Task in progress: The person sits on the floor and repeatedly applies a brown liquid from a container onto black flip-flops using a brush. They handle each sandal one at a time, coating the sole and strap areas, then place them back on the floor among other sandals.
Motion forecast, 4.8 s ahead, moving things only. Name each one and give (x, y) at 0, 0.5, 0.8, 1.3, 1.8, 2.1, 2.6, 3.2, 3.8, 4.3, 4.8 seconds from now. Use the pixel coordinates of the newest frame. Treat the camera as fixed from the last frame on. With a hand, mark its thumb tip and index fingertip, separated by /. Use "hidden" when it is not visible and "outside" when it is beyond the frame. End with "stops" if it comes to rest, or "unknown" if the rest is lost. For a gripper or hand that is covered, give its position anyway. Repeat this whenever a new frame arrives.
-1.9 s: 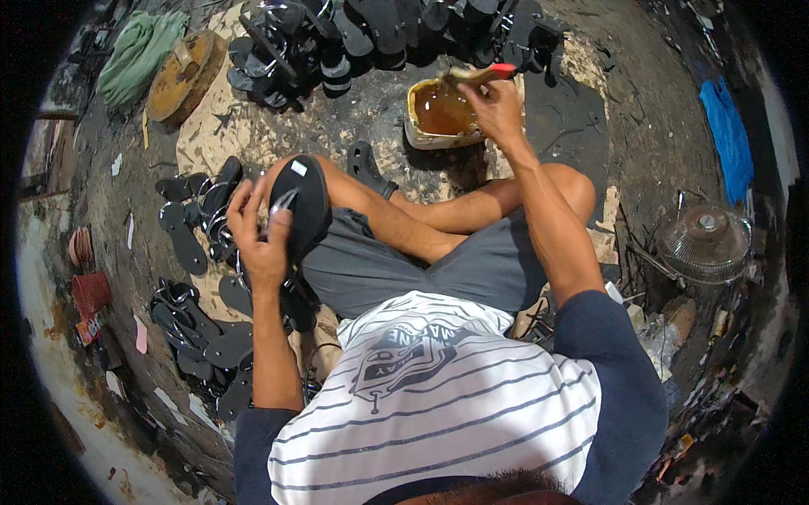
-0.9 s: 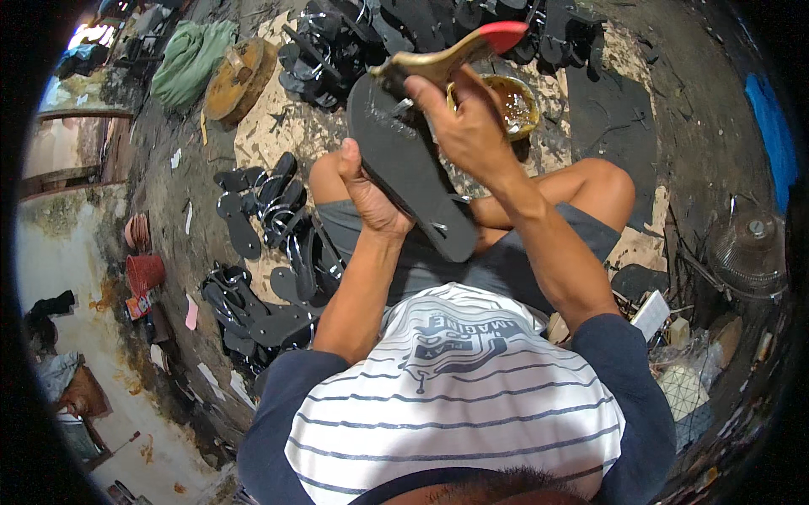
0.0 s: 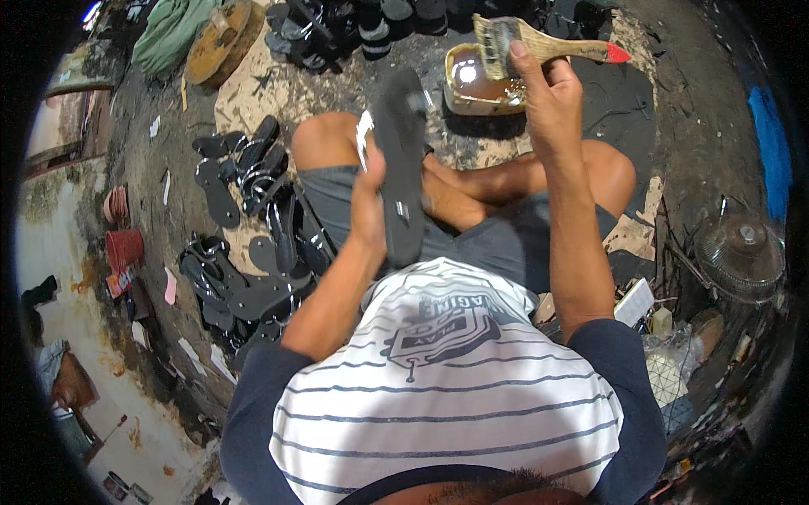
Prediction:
wooden brush with red tip: (544, 47) (426, 83) (410, 41) (635, 65) (561, 27) (549, 29) (518, 58) (599, 25) (435, 14) (408, 46) (527, 33)
black flip-flop: (401, 164) (368, 60) (393, 83) outside outside stops
black flip-flop: hidden hidden hidden hidden (285, 215) (277, 211) (253, 189) (288, 139) (380, 128) (380, 129) (422, 211)
left hand: (363, 152)/(410, 149) (325, 50)/(388, 37) (342, 54)/(398, 40) outside (272, 201)/(266, 211) (260, 184)/(265, 205) (220, 182)/(231, 172) (316, 162)/(279, 114) (293, 107)/(353, 69) (295, 93)/(357, 58) (384, 190)/(425, 180)
right hand: (519, 44)/(512, 51) (403, 119)/(398, 87) (411, 82)/(410, 58) (599, 72)/(587, 62) (534, 26)/(532, 42) (523, 35)/(523, 47) (506, 74)/(521, 64) (572, 39)/(582, 41) (397, 41)/(399, 23) (372, 91)/(384, 62) (504, 46)/(511, 35)

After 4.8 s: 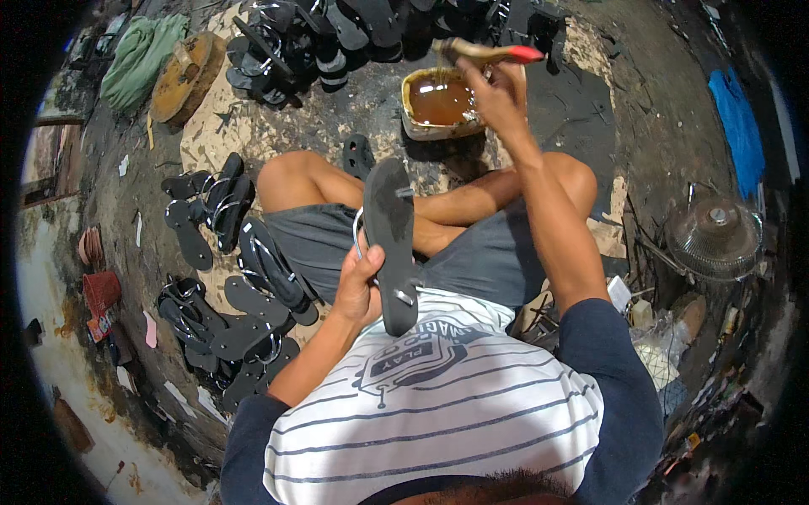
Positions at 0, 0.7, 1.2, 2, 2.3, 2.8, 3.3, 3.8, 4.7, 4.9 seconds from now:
wooden brush with red tip: (484, 54) (412, 111) (399, 56) (579, 60) (492, 67) (502, 95) (541, 43) (392, 49) (460, 75) (472, 64)
black flip-flop: (391, 244) (331, 71) (372, 92) hidden hidden hidden hidden hidden hidden hidden
black flip-flop: (234, 212) (234, 212) (234, 212) (234, 212) (234, 206) (178, 167) (238, 226) (343, 212) (366, 237) (390, 245)
left hand: (352, 227)/(391, 212) (285, 69)/(348, 48) (325, 76)/(384, 57) (225, 178)/(216, 176) (223, 218)/(219, 221) (146, 176)/(144, 154) (307, 208)/(241, 177) (273, 160)/(327, 118) (299, 185)/(366, 174) (341, 235)/(390, 225)
right hand: (462, 69)/(469, 58) (379, 150)/(377, 114) (389, 102)/(391, 75) (565, 60)/(560, 63) (478, 85)/(493, 87) (507, 100)/(507, 89) (520, 45)/(519, 46) (352, 79)/(357, 50) (450, 91)/(460, 83) (461, 76)/(472, 67)

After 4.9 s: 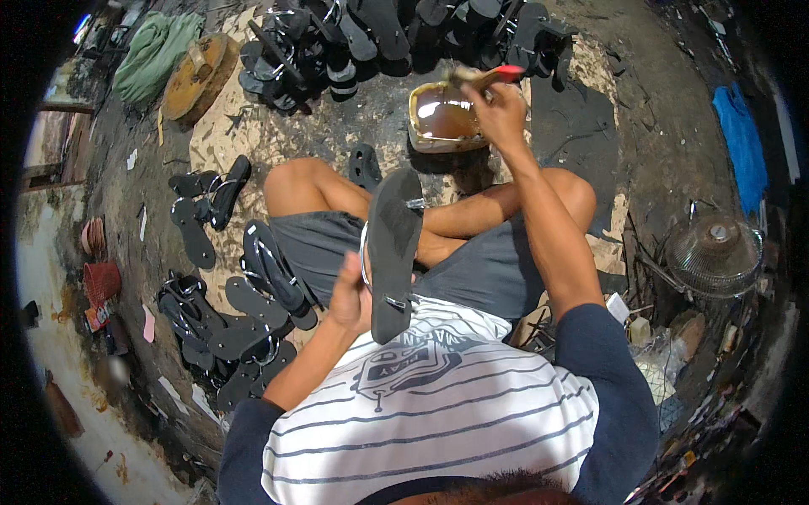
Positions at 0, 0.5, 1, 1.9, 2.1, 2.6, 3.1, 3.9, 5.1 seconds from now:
wooden brush with red tip: (480, 80) (457, 95) (400, 97) (598, 89) (558, 69) (533, 76) (504, 75) (408, 75) (537, 80)
black flip-flop: (392, 252) (396, 96) (388, 103) hidden hidden hidden hidden hidden hidden
black flip-flop: (227, 192) (227, 192) (227, 192) (227, 192) (226, 191) (227, 195) (275, 193) (364, 187) (356, 148)
left hand: (345, 241)/(393, 233) (347, 78)/(400, 65) (351, 90)/(396, 76) (258, 80)/(272, 75) (194, 178)/(202, 184) (201, 188)/(215, 200) (263, 190)/(250, 174) (288, 162)/(352, 129) (318, 136)/(372, 131)
right hand: (470, 91)/(481, 82) (434, 109)/(437, 93) (389, 140)/(392, 121) (562, 83)/(558, 92) (537, 70)/(536, 75) (507, 86)/(512, 85) (488, 94)/(494, 84) (381, 103)/(378, 84) (509, 96)/(521, 94)

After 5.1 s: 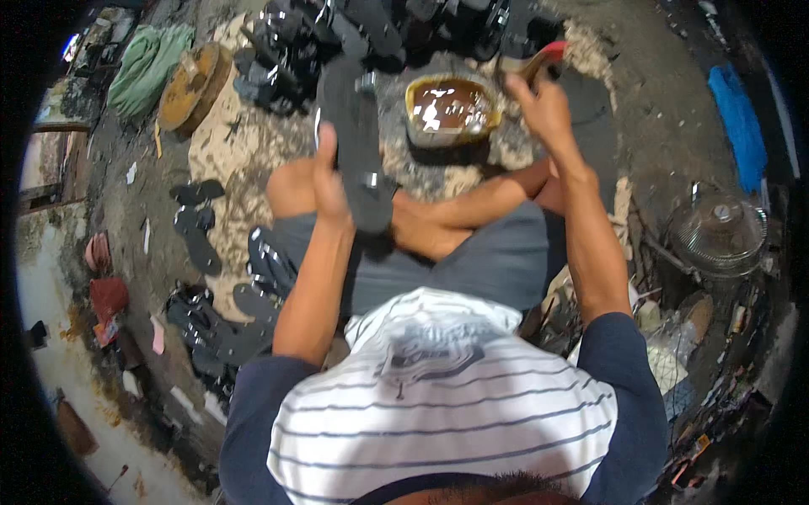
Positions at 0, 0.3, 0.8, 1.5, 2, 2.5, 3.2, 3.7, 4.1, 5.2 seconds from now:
wooden brush with red tip: (530, 64) (424, 74) (369, 126) (581, 63) (509, 54) (500, 67) (400, 39) (399, 31) (461, 84) (383, 65)
black flip-flop: (354, 141) (365, 95) (361, 91) hidden hidden hidden hidden hidden hidden hidden
black flip-flop: (269, 261) (269, 261) (269, 261) (265, 266) (262, 269) (272, 177) (346, 138) (324, 155) (366, 266) (372, 95)
left hand: (315, 132)/(369, 123) (313, 83)/(367, 58) (319, 80)/(382, 62) (276, 18)/(293, 18) (282, 248)/(267, 247) (307, 181)/(258, 153) (303, 105)/(354, 77) (290, 103)/(349, 67) (314, 213)/(383, 191) (331, 92)/(376, 74)
right hand: (503, 82)/(514, 79) (394, 118)/(396, 94) (384, 155)/(382, 139) (541, 59)/(536, 70) (486, 68)/(498, 83) (488, 87)/(491, 75) (373, 63)/(377, 41) (371, 60)/(368, 41) (454, 101)/(466, 87) (388, 109)/(387, 80)

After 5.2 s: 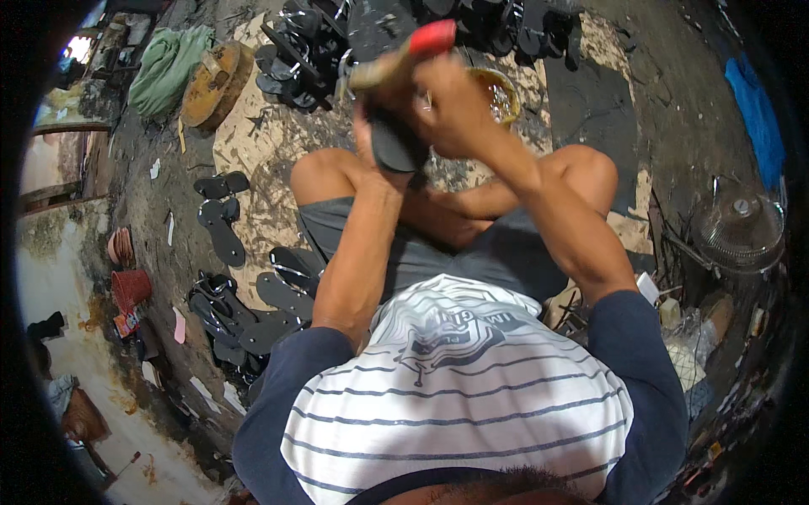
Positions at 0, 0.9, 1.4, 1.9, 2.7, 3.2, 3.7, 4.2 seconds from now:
wooden brush with red tip: (398, 63) (538, 42) (553, 30) (599, 44) (523, 91) (396, 74) (408, 48) (464, 72)
black flip-flop: (387, 88) (348, 0) hidden hidden hidden hidden hidden hidden
black flip-flop: hidden hidden (332, 255) (332, 255) (312, 179) (361, 155) (376, 151) (406, 182)
left hand: (350, 90)/(392, 72) (320, 4)/outside (219, 213)/(237, 201) (279, 199)/(277, 207) (331, 184)/(292, 161) (296, 134)/(332, 101) (301, 135)/(344, 98) (338, 159)/(397, 139)
right hand: (405, 105)/(403, 77) (514, 50)/(506, 60) (540, 36)/(537, 42) (581, 52)/(580, 60) (528, 91)/(532, 83) (365, 103)/(371, 88) (375, 81)/(374, 61) (454, 92)/(469, 81)

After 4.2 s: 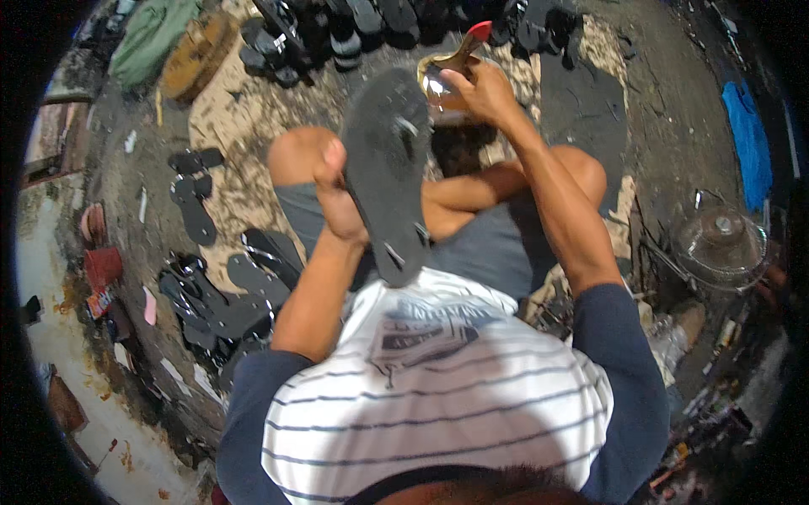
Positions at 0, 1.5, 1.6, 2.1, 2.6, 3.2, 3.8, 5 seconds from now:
wooden brush with red tip: (458, 58) (397, 45) (381, 103) (537, 46) (543, 45) (494, 47) (402, 56) (464, 72)
black flip-flop: (387, 170) (379, 81) (365, 63) outside hidden hidden hidden hidden
black flip-flop: hidden hidden hidden hidden (313, 250) (279, 168) (342, 139) (376, 209)
left hand: (316, 143)/(382, 124) (335, 70)/(381, 47) (333, 60)/(389, 43) outside (312, 233)/(296, 219) (298, 186)/(245, 157) (285, 103)/(334, 76) (329, 181)/(390, 178)
right hand: (445, 79)/(460, 68) (389, 122)/(388, 100) (384, 131)/(377, 111) (511, 46)/(502, 66) (523, 45)/(522, 60) (473, 67)/(478, 57) (375, 72)/(382, 67) (456, 86)/(474, 82)

